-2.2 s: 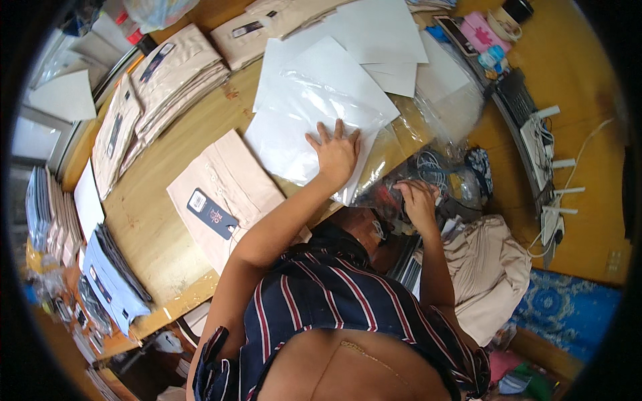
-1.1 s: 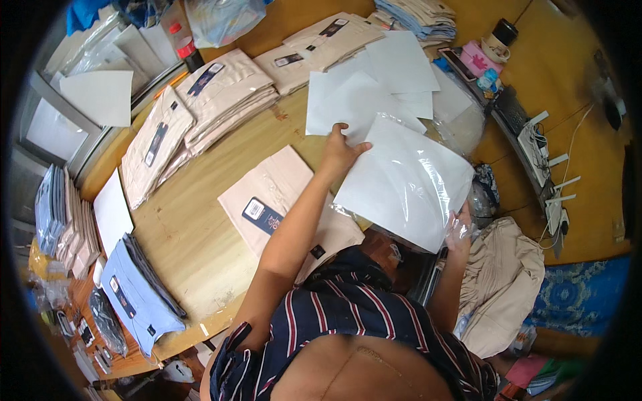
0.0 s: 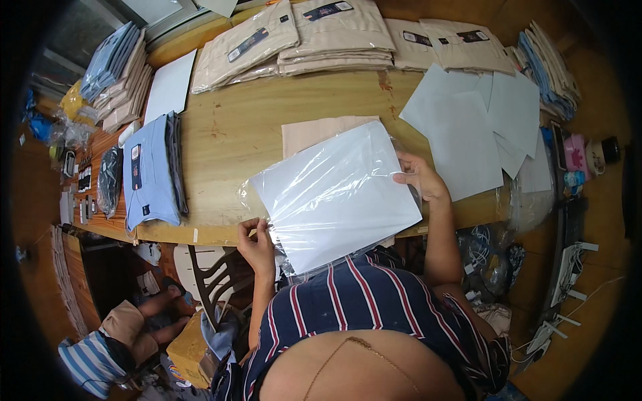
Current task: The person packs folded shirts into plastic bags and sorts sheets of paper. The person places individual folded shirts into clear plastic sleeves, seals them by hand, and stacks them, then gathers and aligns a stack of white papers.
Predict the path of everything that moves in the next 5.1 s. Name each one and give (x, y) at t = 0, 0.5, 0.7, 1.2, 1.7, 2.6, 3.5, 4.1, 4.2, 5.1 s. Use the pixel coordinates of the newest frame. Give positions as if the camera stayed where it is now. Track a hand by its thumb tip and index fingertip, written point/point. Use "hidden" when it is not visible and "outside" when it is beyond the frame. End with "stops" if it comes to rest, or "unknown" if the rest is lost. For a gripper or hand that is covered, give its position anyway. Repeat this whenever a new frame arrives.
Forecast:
clear plastic bag: (331, 198) (326, 196) (327, 199) (324, 201) (321, 206) (316, 205) (290, 153) (311, 182) (304, 193) (275, 213)
white paper sheet: (334, 196) (328, 194) (326, 197) (324, 201) (318, 207) (312, 205) (280, 149) (309, 184) (296, 199) (476, 128)
left hand: (260, 220)/(258, 221) (255, 209)/(251, 210) (256, 206)/(252, 205) (254, 206)/(251, 204) (253, 207)/(248, 205) (240, 207)/(233, 200) (281, 185)/(276, 192) (224, 198)/(222, 198) (227, 185)/(230, 185) (214, 213)/(211, 212)
right hand: (391, 178)/(387, 162) (388, 185)/(392, 143) (384, 163)/(403, 130) (384, 135)/(386, 126) (381, 145)/(387, 141) (380, 179)/(380, 179) (323, 196)/(327, 179) (374, 204)/(374, 167) (376, 207)/(372, 173) (344, 175)/(338, 151)

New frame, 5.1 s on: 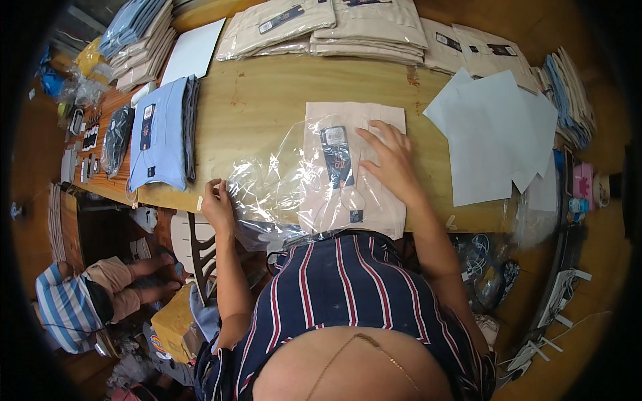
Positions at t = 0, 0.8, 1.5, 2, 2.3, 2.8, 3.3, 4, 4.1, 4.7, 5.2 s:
clear plastic bag: (286, 190) (296, 170) (301, 118) (354, 62) (374, 43) (367, 66) (369, 89) (345, 158) (339, 152) (297, 131) hidden
folded beige shirt with tag: (355, 168) (355, 168) (355, 168) (355, 168) (355, 168) (355, 168) (355, 168) (343, 172) (337, 161) (293, 142) hidden
left hand: (222, 182)/(219, 182) (327, 118)/(325, 90) (245, 17)/outside unknown
right hand: (364, 161)/(362, 136) (353, 109)/(345, 91) (430, 63)/(393, 54) unknown

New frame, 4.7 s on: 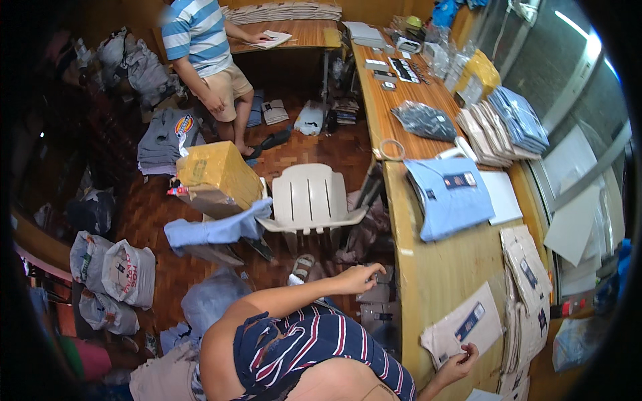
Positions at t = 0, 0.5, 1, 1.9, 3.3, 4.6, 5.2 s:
clear plastic bag: (466, 323) hidden hidden hidden (466, 333) (464, 345) (480, 338)
folded beige shirt with tag: (463, 326) hidden hidden hidden (466, 339) (467, 350) (482, 338)
left hand: (374, 281)/(383, 271) (327, 219)/(336, 213) (278, 109)/(270, 90) (298, 143)/(307, 136) (418, 327)/(423, 325) (504, 349)/(506, 341) (539, 302)/(543, 295)
right hand: (461, 357)/(470, 345) (405, 285)/(423, 264) (401, 271)/(423, 254) (405, 274)/(426, 256) (432, 386)/(441, 382) (453, 397)/(459, 395) (542, 370)/(543, 366)

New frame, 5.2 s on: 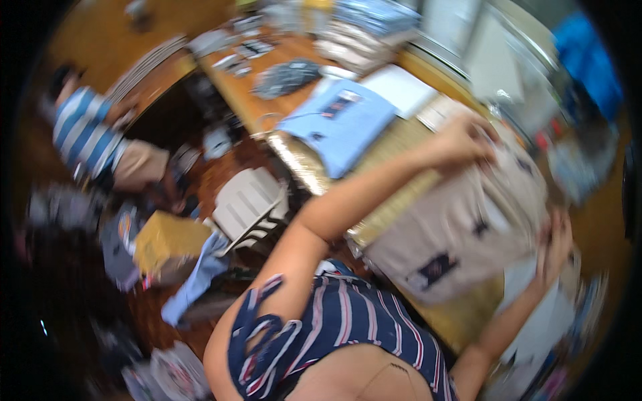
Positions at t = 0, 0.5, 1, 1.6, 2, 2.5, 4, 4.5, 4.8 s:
clear plastic bag: (456, 231) (451, 240) (451, 242) (455, 243) (452, 242) (486, 256) (436, 262) stops
folded beige shirt with tag: (456, 231) (453, 237) (451, 242) (456, 243) (452, 242) (486, 256) (436, 262) stops
left hand: (491, 158)/(491, 146) (396, 255)/(401, 257) (422, 209)/(413, 219) (423, 228)/(431, 211) (390, 245)/(409, 229) (455, 192)/(452, 189) (452, 257)/(460, 237) stops
right hand: (559, 216)/(558, 210) (457, 300)/(451, 300) (472, 280)/(462, 283) (464, 280)/(480, 272) (431, 307)/(458, 291) (519, 282)/(523, 280) (463, 253)/(476, 246) (466, 257)/(482, 247) (458, 255)/(472, 245)

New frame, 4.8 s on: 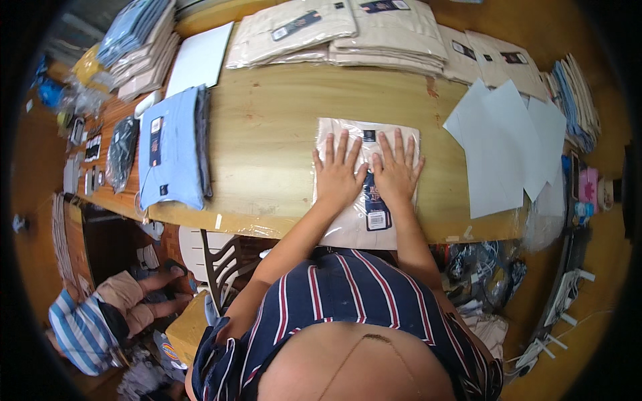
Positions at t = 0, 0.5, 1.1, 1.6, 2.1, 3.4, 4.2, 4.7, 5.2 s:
clear plastic bag: (367, 184) (367, 184) (367, 184) (367, 184) (344, 185) (358, 190) (386, 169) stops
folded beige shirt with tag: (367, 184) (367, 184) (367, 184) (367, 184) (344, 185) (358, 190) (386, 169) stops
bagged beige shirt: (508, 64) (508, 64) (508, 64) (508, 64) (508, 64) (508, 64) (531, 53) (423, 133) (402, 164)
left hand: (365, 166)/(358, 140) (335, 167)/(327, 144) (320, 162)/(300, 134) (335, 165)/(320, 140) (338, 161)/(325, 139) (328, 174)/(316, 149) (333, 183)/(321, 158) (324, 153)/(345, 148) (369, 178)/(342, 151)
right hand: (377, 157)/(384, 136) (381, 147)/(383, 125) (365, 132)/(372, 104) unknown

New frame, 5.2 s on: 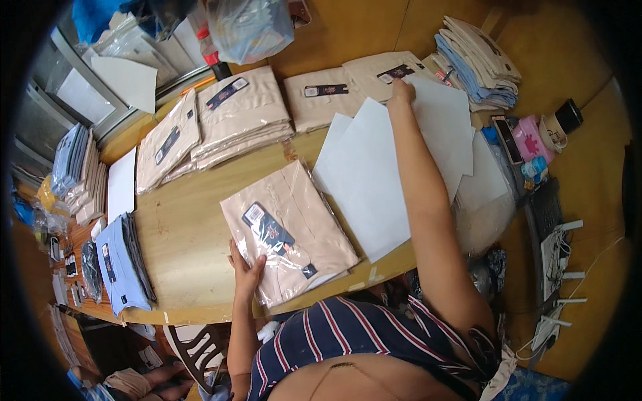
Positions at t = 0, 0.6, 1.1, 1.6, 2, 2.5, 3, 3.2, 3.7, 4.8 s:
bagged beige shirt: (289, 233) (285, 236) (241, 213) (293, 174) (286, 175) (277, 176) (257, 229) (248, 255) (281, 254) hidden
bagged beige shirt: (386, 74) (367, 46) (315, 232) (288, 241) (284, 244) (281, 249) (224, 245) (312, 230) (305, 233) hidden
bagged beige shirt: hidden hidden (381, 77) (392, 72) (458, 14) (421, 205) (306, 242) (338, 221) (329, 216) (158, 318)
left hand: (262, 257)/(235, 240) (264, 260)/(237, 239) (215, 243)/(253, 239) (252, 255)/(246, 245) (256, 253)/(250, 241) (241, 249)/(238, 237) (278, 259)/(244, 236) (303, 270)/(266, 235) (293, 248)/(276, 228) (150, 341)/(137, 331)
right hand: (388, 82)/(390, 79) (375, 27)/(383, 26) (267, 119)/(253, 106) (396, 65)/(398, 67) (501, 21)/(510, 21) (384, 114)/(371, 117) (332, 209)/(333, 196) (349, 195)/(347, 183) (344, 192)/(340, 187) (251, 271)/(241, 262)

